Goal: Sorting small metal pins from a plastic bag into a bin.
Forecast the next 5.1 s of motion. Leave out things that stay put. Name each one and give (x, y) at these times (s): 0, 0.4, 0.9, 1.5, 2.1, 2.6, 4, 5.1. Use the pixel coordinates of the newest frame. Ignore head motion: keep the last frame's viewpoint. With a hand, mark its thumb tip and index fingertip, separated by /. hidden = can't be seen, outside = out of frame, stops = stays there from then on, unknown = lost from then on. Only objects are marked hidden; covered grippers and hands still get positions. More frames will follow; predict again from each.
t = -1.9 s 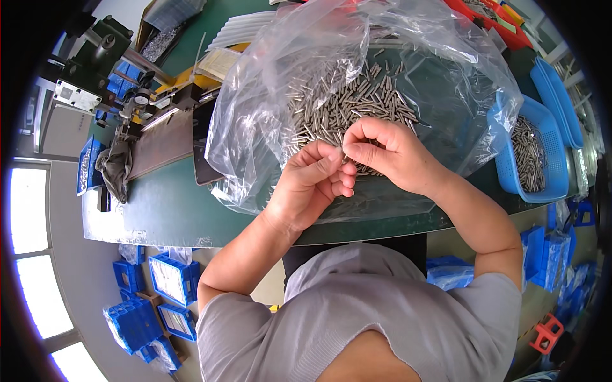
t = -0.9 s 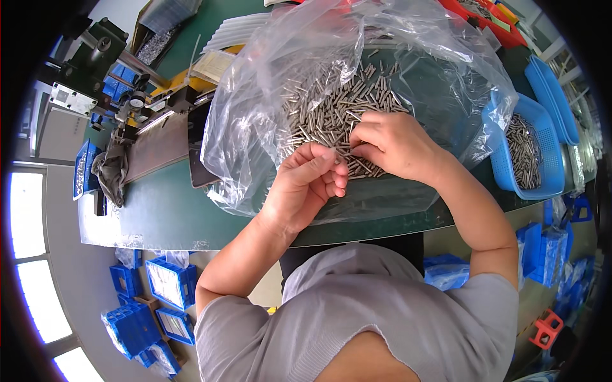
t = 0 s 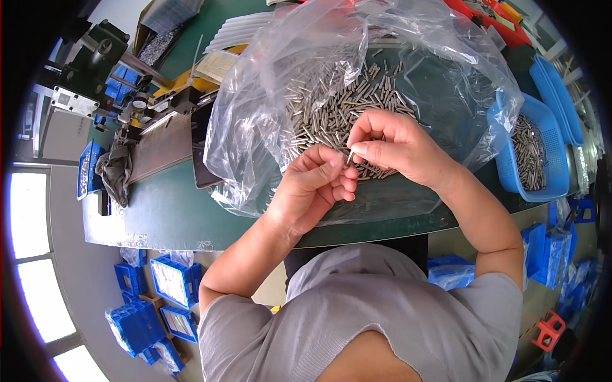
small metal pin: hidden hidden hidden hidden hidden hidden (349, 158) (356, 126)
left hand: (334, 157)/(339, 162) (332, 156)/(338, 163) (324, 153)/(326, 158) (329, 155)/(335, 160) (336, 159)/(340, 164) (333, 158)/(339, 165) (332, 156)/(336, 161) (327, 155)/(332, 161)
right hand: (360, 148)/(357, 147) (356, 155)/(355, 156) (368, 149)/(365, 144) (361, 149)/(371, 148) (357, 153)/(360, 155) (345, 156)/(353, 159) (357, 147)/(368, 151) (365, 127)/(367, 136)

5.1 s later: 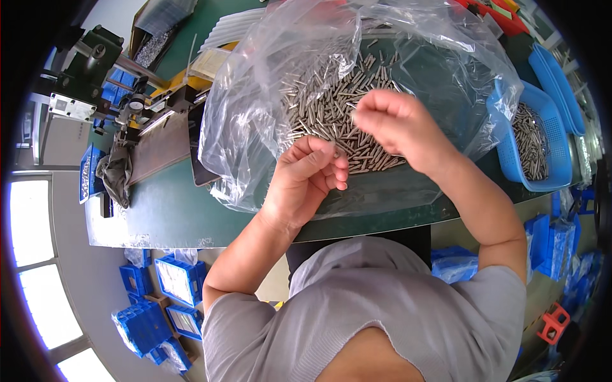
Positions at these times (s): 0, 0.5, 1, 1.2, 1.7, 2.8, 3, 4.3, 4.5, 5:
right hand: (362, 116)/(365, 126) (363, 161)/(366, 149) (361, 126)/(357, 132) (354, 131)/(349, 134) (352, 142)/(352, 146) (386, 140)/(377, 130) (373, 145)/(372, 138) (362, 144)/(362, 141) (362, 142)/(362, 141) (356, 155)/(355, 156)

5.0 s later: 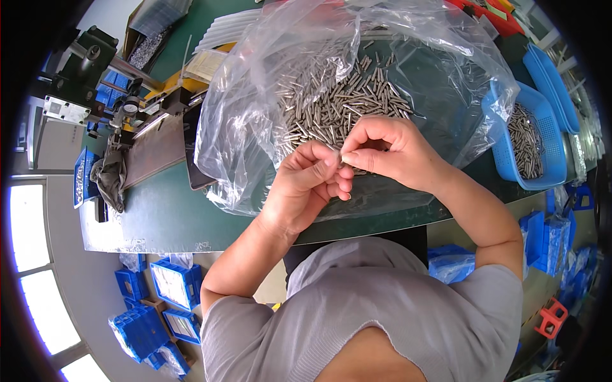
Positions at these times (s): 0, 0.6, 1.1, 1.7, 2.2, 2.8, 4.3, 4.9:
small metal ring gauge: (339, 162) (335, 157) (338, 159) (343, 162) (340, 159) (318, 147) (323, 150) (336, 159)
left hand: (330, 154)/(333, 161) (323, 150)/(328, 154) (326, 150)/(330, 155) (333, 155)/(338, 160) (325, 151)/(330, 156) (305, 142)/(311, 144) (309, 144)/(315, 147) (323, 149)/(329, 154)
right hand: (353, 158)/(352, 159) (360, 132)/(354, 126) (361, 143)/(361, 136) (351, 164)/(357, 153) (352, 145)/(353, 147) (355, 151)/(353, 142) (355, 143)/(360, 141) (360, 152)/(361, 146)

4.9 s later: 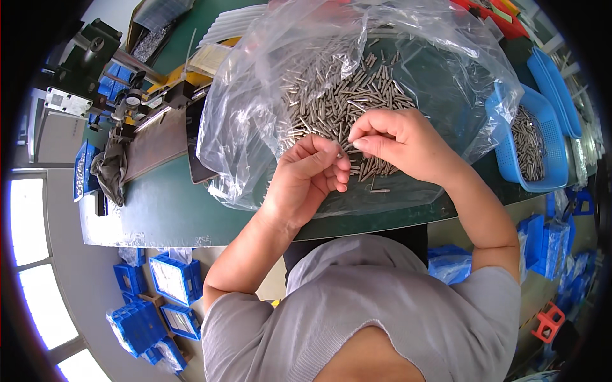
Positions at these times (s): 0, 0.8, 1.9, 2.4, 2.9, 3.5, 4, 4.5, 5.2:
small metal ring gauge: (339, 155) (345, 159) (339, 174) (331, 181) (326, 184) (329, 185) (332, 188) (346, 181) (345, 182)
small metal pin: hidden hidden (370, 177) (336, 176) (397, 154) hidden hidden hidden hidden
small metal pin: hidden hidden hidden hidden hidden hidden hidden (370, 157) (346, 178)
left hand: (327, 145)/(333, 150) (334, 149)/(337, 156) (328, 164)/(331, 169) (322, 174)/(325, 177) (320, 181)/(321, 182) (320, 182)/(321, 182) (323, 182)/(324, 183) (335, 175)/(338, 178) (335, 178)/(339, 181)
right hand: (364, 148)/(365, 142) (354, 155)/(356, 149) (382, 171)/(388, 169) (348, 171)/(356, 170) (422, 150)/(424, 150) (468, 140)/(469, 130) (382, 160)/(377, 150) (370, 156)/(371, 150) (356, 177)/(357, 170)

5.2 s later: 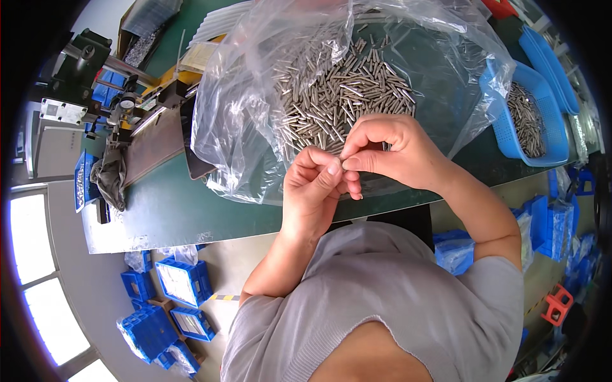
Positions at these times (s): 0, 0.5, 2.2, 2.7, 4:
small metal pin: hidden hidden hidden (358, 145) (340, 161)
right hand: (353, 159)/(353, 153) (387, 133)/(391, 127) (382, 145)/(386, 142) (364, 146)/(362, 138) (356, 166)/(352, 158)

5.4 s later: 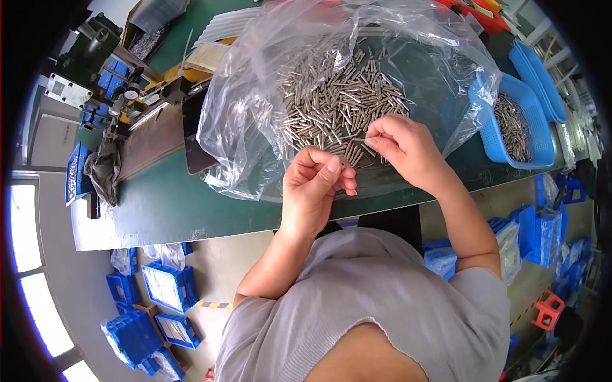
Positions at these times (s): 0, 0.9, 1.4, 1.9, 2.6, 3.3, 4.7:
small metal pin: (359, 140) (354, 158) hidden hidden hidden hidden hidden
small metal pin: hidden hidden (367, 148) (356, 161) (348, 160) hidden hidden
right hand: (373, 140)/(377, 136) (366, 146)/(369, 147) (377, 155)/(382, 146) (370, 155)/(374, 151) (361, 150)/(364, 154) (374, 159)/(373, 152) (373, 140)/(371, 137)

